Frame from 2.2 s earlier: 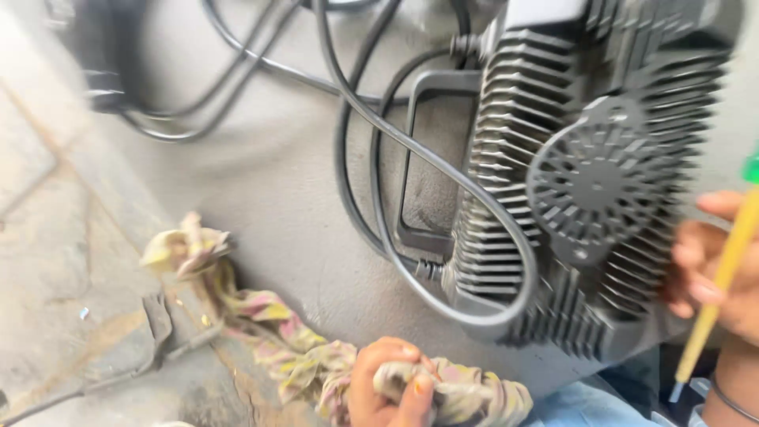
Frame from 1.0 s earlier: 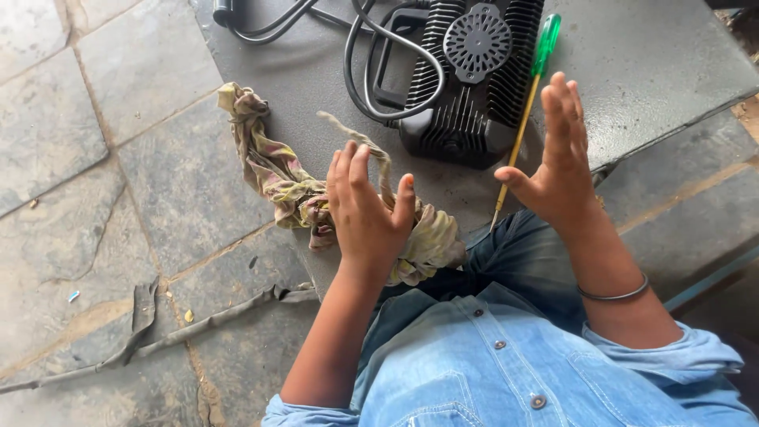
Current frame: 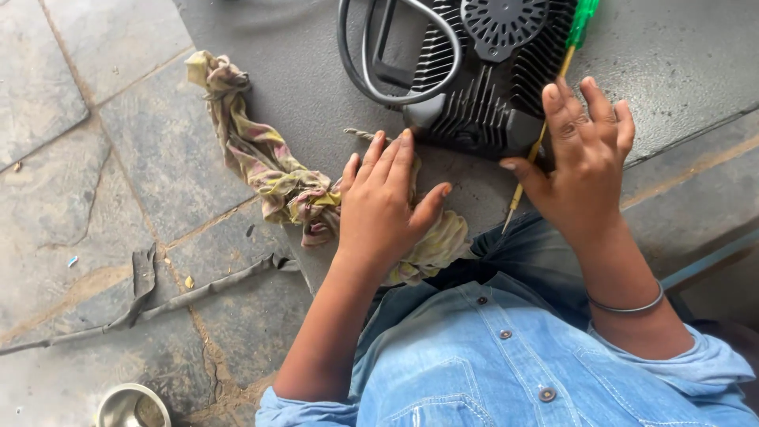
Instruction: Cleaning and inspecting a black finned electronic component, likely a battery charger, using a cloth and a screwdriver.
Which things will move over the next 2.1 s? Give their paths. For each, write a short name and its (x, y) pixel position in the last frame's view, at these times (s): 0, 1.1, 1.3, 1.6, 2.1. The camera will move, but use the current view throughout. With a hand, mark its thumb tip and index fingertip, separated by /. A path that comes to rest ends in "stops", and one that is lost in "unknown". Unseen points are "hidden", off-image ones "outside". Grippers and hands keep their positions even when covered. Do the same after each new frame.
green-handled yellow screwdriver: (555, 95) (555, 95) (555, 95) (555, 95) (542, 139)
left hand: (444, 189)/(403, 132) (535, 30)/outside (517, 4)/outside (473, 4)/outside (528, 40)/outside
right hand: (500, 163)/(552, 91) outside (538, 27)/outside (540, 118)/(550, 46) (535, 82)/(569, 23)

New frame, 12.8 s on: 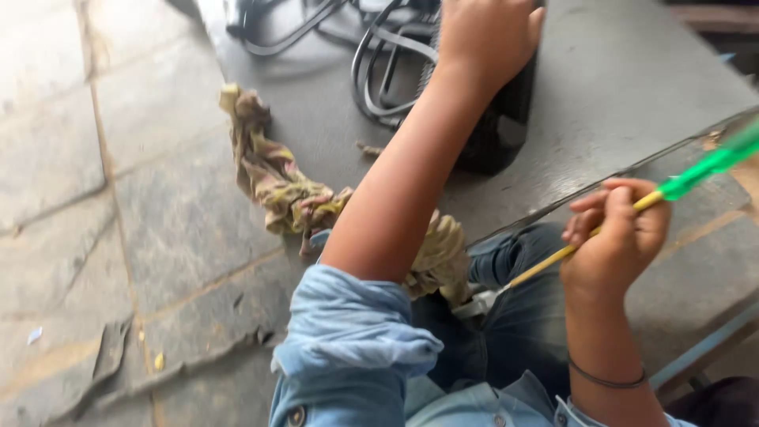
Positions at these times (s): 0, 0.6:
green-handled yellow screwdriver: (634, 209) (615, 258)
left hand: (539, 13)/(519, 6) (356, 304)/(337, 280)
right hand: (623, 190)/(614, 189) (655, 236)/(646, 224)

